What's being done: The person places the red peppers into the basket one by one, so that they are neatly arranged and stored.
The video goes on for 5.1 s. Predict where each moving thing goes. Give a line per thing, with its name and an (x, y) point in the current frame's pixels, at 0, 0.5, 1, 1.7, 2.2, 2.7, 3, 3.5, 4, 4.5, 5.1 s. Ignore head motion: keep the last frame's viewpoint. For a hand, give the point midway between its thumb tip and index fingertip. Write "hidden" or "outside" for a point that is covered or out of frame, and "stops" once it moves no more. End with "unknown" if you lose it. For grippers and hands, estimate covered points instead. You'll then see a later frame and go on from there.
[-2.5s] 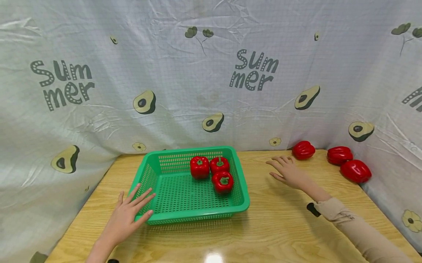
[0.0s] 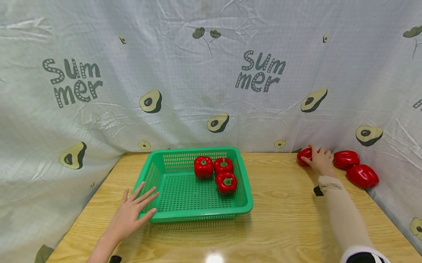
red bell pepper: (306, 157) (301, 157) (296, 158) (297, 159) (298, 159) (295, 161) (292, 162) (282, 165) (267, 167) (251, 168) (229, 173)
right hand: (304, 152) (297, 155) (288, 154) (288, 156) (289, 157) (287, 160) (284, 162) (273, 166) (258, 169) (241, 172) (220, 178)

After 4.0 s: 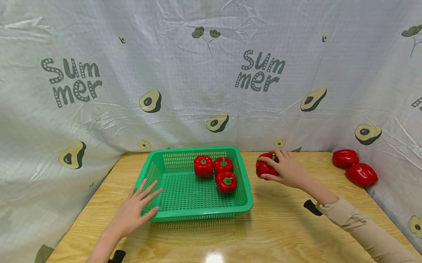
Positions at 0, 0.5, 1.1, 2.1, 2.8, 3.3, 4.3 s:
red bell pepper: (267, 166) (251, 167) (229, 172) (208, 179) (205, 184) stops
right hand: (258, 168) (241, 171) (220, 178) (198, 182) (197, 191) (200, 194) (200, 187)

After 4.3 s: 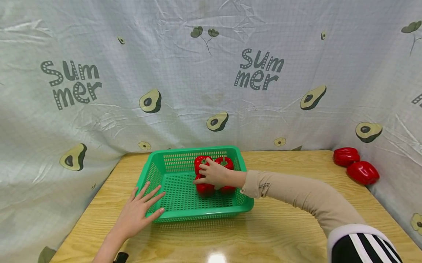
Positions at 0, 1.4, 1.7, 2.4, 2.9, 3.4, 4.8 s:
right hand: (200, 187) (220, 185) (228, 188) (253, 188) (282, 184) (311, 177) (351, 172)

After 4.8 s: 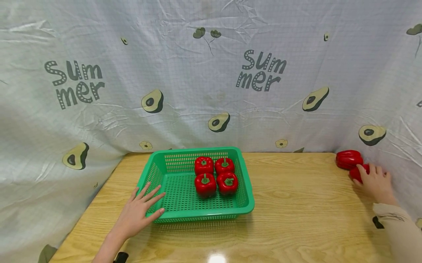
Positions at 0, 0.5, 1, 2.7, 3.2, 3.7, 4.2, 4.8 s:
red bell pepper: (363, 175) (364, 175) (364, 178) (328, 174) (311, 171) (295, 172) (277, 169) (258, 166)
right hand: (353, 174) (354, 175) (356, 178) (320, 174) (301, 173) (284, 172) (266, 171) (248, 169)

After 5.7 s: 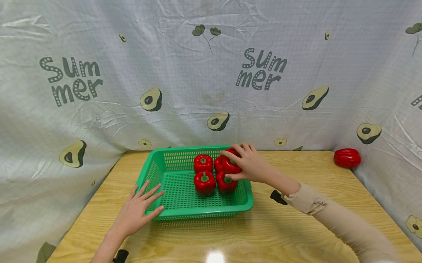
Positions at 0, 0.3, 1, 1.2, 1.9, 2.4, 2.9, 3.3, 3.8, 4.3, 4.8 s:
red bell pepper: (231, 161) (222, 159) (203, 153) (201, 154) (188, 157) (185, 162) (184, 166) stops
right hand: (220, 165) (211, 162) (192, 155) (189, 155) (176, 157) (173, 161) (172, 169) (173, 170) stops

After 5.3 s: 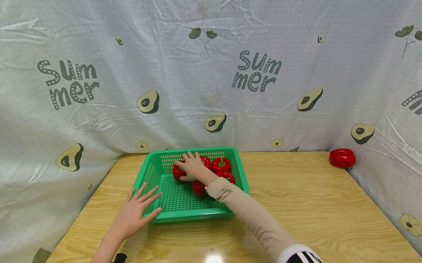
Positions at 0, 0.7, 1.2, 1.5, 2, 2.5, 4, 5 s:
right hand: (173, 171) (181, 164) (191, 166) (199, 172) (216, 177) (234, 182) (274, 184) (304, 174)

